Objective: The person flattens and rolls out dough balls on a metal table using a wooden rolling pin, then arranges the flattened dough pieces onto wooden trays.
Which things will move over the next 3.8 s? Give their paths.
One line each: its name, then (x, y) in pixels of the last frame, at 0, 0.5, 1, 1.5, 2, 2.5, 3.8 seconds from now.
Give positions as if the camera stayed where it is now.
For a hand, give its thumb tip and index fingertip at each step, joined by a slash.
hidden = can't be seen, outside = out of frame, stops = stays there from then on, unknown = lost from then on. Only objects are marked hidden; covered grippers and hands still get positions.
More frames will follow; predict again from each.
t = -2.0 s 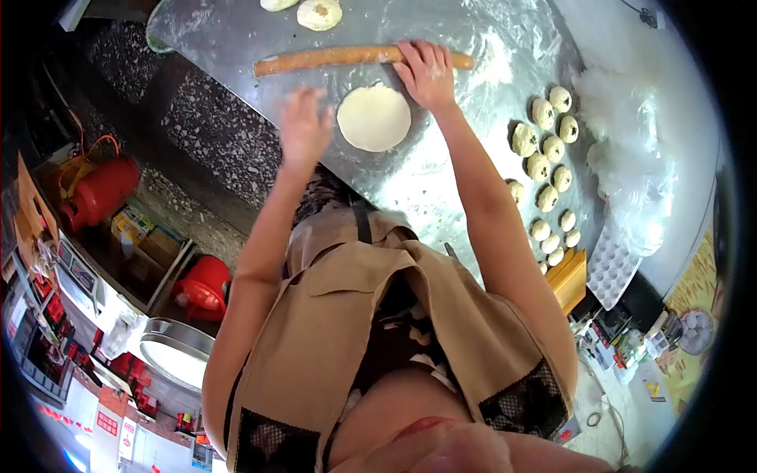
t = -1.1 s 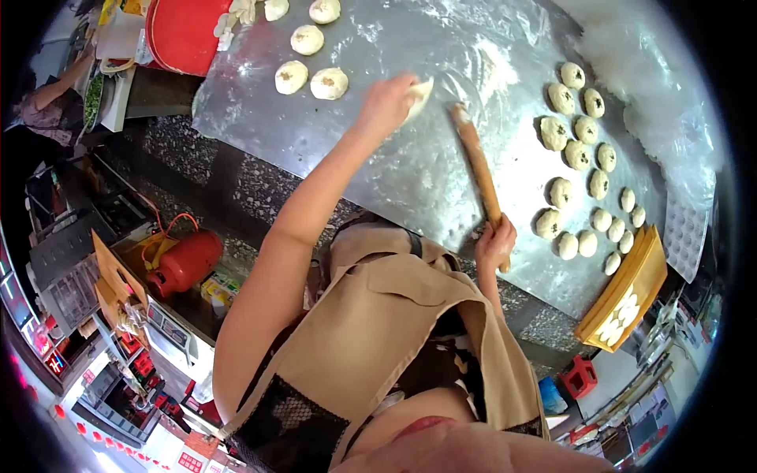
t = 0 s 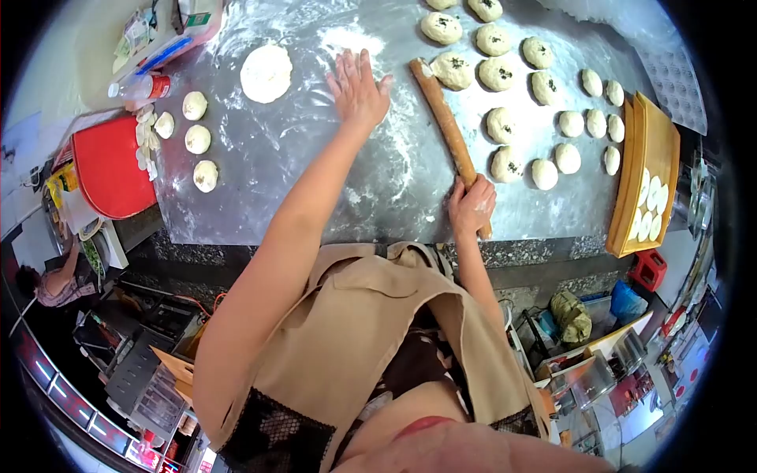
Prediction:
wooden rolling pin: (454, 140) (455, 141) (453, 142) (457, 146) (380, 154) (331, 151) (361, 215)
filled dough piece: (318, 122) (372, 108) (377, 161) (396, 174) (352, 177) (334, 167) (343, 184)
left hand: (389, 78)/(363, 51) (377, 100)/(368, 83) (392, 161)/(379, 133) (399, 192)/(400, 179) (368, 196)/(369, 163) (292, 159)/(273, 143) (328, 169)/(330, 159)
right hand: (461, 179)/(480, 174) (461, 181)/(479, 175) (460, 180)/(478, 174) (460, 182)/(478, 176) (422, 183)/(429, 166) (342, 120)/(349, 86) (383, 208)/(369, 199)

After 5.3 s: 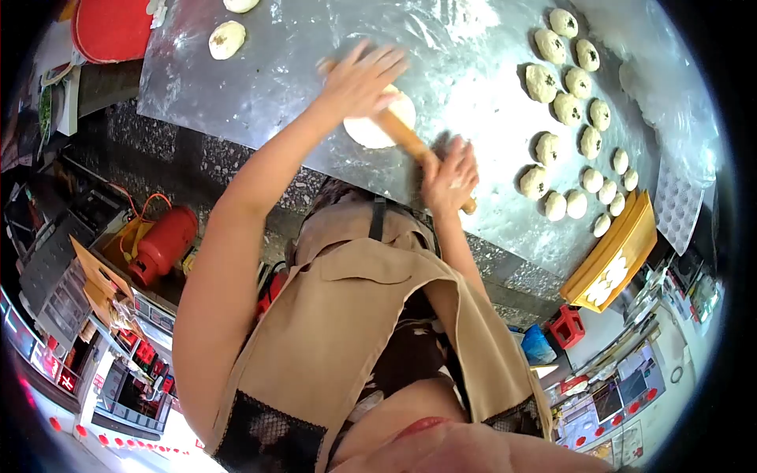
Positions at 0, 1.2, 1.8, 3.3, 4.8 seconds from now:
wooden rolling pin: (400, 132) (353, 119) (422, 99) (400, 107) (346, 101)
left hand: (395, 93)/(408, 61) (276, 148)/(254, 128) (410, 40)/(418, 6) (402, 61)/(414, 30) (268, 100)/(239, 82)
right hand: (430, 156)/(459, 139) (346, 80)/(349, 43) (472, 108)/(488, 97) (429, 157)/(448, 144) (365, 61)/(374, 28)

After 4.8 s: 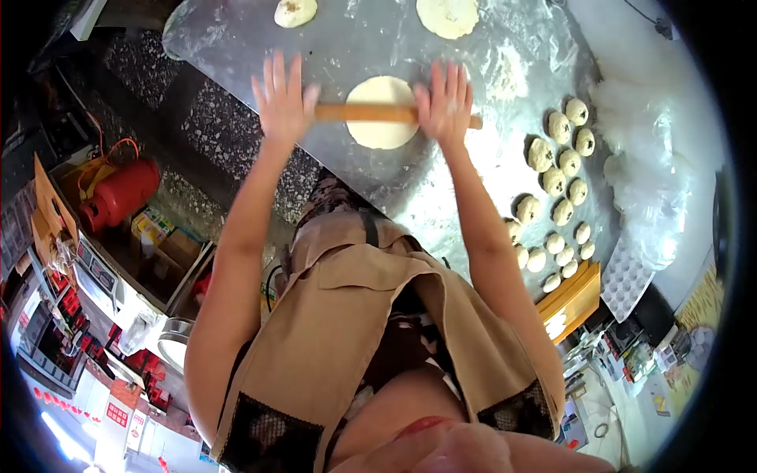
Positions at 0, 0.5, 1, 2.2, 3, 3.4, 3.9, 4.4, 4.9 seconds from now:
wooden rolling pin: (373, 114) (449, 102) (466, 113) (473, 118) stops
flat dough round: (447, 14) (447, 14) (447, 14) (447, 14) (428, 7) (554, 87) (580, 330) (575, 308) (576, 307)
filled dough piece: (382, 112) (383, 111) (464, 178) (573, 291) stops
left hand: (315, 85)/(296, 56) (378, 108)/(350, 85) (470, 234)/(476, 227) (531, 285)/(538, 281) outside (554, 93)/(556, 83) (590, 327)/(595, 321) (563, 296)/(565, 287) (515, 265)/(517, 255)
right hand: (418, 88)/(437, 64) (470, 158)/(486, 152) (519, 203)/(496, 162) (568, 298)/(566, 302) (560, 271)/(562, 267) (565, 247)/(565, 242) (580, 340)/(585, 318) (581, 308)/(578, 303) (586, 297)/(590, 295)

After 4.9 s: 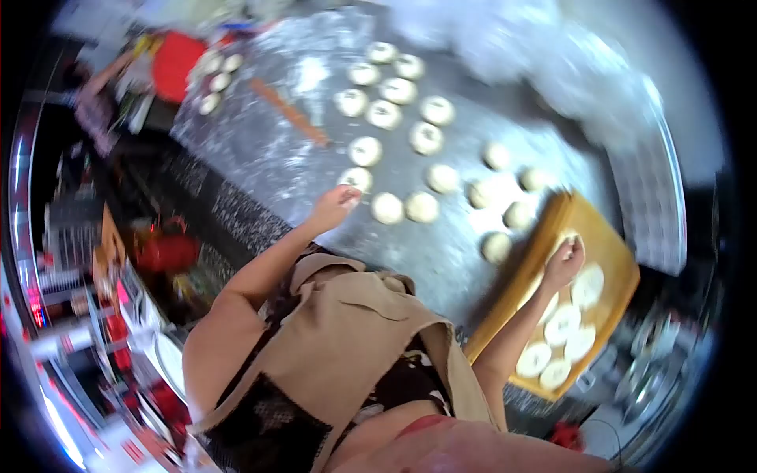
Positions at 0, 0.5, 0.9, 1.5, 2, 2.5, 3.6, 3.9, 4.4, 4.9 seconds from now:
wooden rolling pin: (287, 111) (277, 103) (329, 135) (328, 142) (320, 137) (319, 136) (317, 135) (317, 134) (268, 126) (264, 122)
filled dough piece: (220, 82) (220, 82) (220, 82) (220, 82) (226, 79) hidden (289, 111) (281, 120) (268, 144) (259, 130)
left hand: (354, 202)/(356, 193) (274, 140)/(267, 114) (296, 112)/(305, 88) (257, 160)/(271, 144) (229, 85)/(227, 72) (287, 95)/(283, 75) (287, 105)/(288, 94) (276, 134)/(278, 125) (261, 155)/(275, 141) (249, 106)/(245, 93)
right hand: (567, 240)/(577, 237) (284, 127)/(297, 124) (306, 170)/(313, 181) (308, 177)/(316, 189) (307, 171)/(319, 180) (306, 169)/(320, 176) (305, 170)/(319, 174) (305, 168)/(318, 173) (281, 146)/(284, 133) (279, 97)/(294, 82)

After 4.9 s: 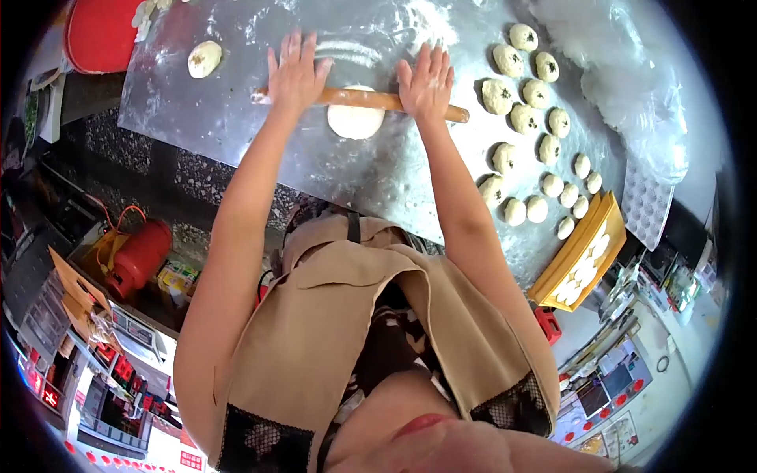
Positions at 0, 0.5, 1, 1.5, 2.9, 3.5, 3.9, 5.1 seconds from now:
wooden rolling pin: (361, 98) (360, 98) (374, 172) (386, 170) (365, 151) (354, 110) (345, 119) (333, 148)
filled dough piece: (356, 114) (356, 114) (368, 124) (400, 51) (356, 111) (334, 127) stops
left hand: (327, 69)/(312, 41) (324, 72)/(307, 45) (369, 121)/(358, 107) (417, 65)/(418, 38) (355, 130)/(339, 99) (312, 86)/(297, 60) (301, 129)/(277, 100) (296, 159)/(277, 136)
right hand: (401, 65)/(427, 46) (396, 59)/(421, 39) (392, 178)/(399, 154) (395, 179)/(401, 157) (400, 161)/(406, 136) (384, 78)/(407, 53) (365, 82)/(379, 55) (365, 142)/(378, 111)

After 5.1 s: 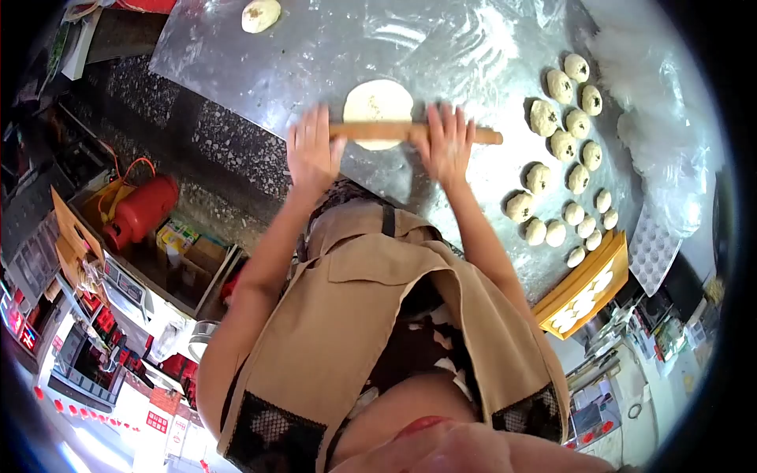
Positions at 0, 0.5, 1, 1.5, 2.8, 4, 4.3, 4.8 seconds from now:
wooden rolling pin: (396, 131) (380, 164) (362, 130) (317, 100) (440, 90) (440, 90) (440, 90) (435, 78)
filled dough piece: (378, 114) (378, 114) (378, 114) (378, 114) (543, 262) (603, 291) (605, 293) hidden
left hand: (341, 136)/(326, 108) (310, 130)/(300, 125) (301, 129)/(284, 105) (249, 129)/(223, 127) (543, 235)/(552, 230) (571, 263)/(574, 255) (556, 256)/(559, 243) (282, 24)/(229, 31)
right hand: (414, 133)/(433, 106) (398, 175)/(399, 152) (372, 140)/(387, 105) (295, 59)/(296, 22) (559, 230)/(535, 206) (603, 299)/(601, 303) (607, 279)/(609, 284) (449, 146)/(468, 124)

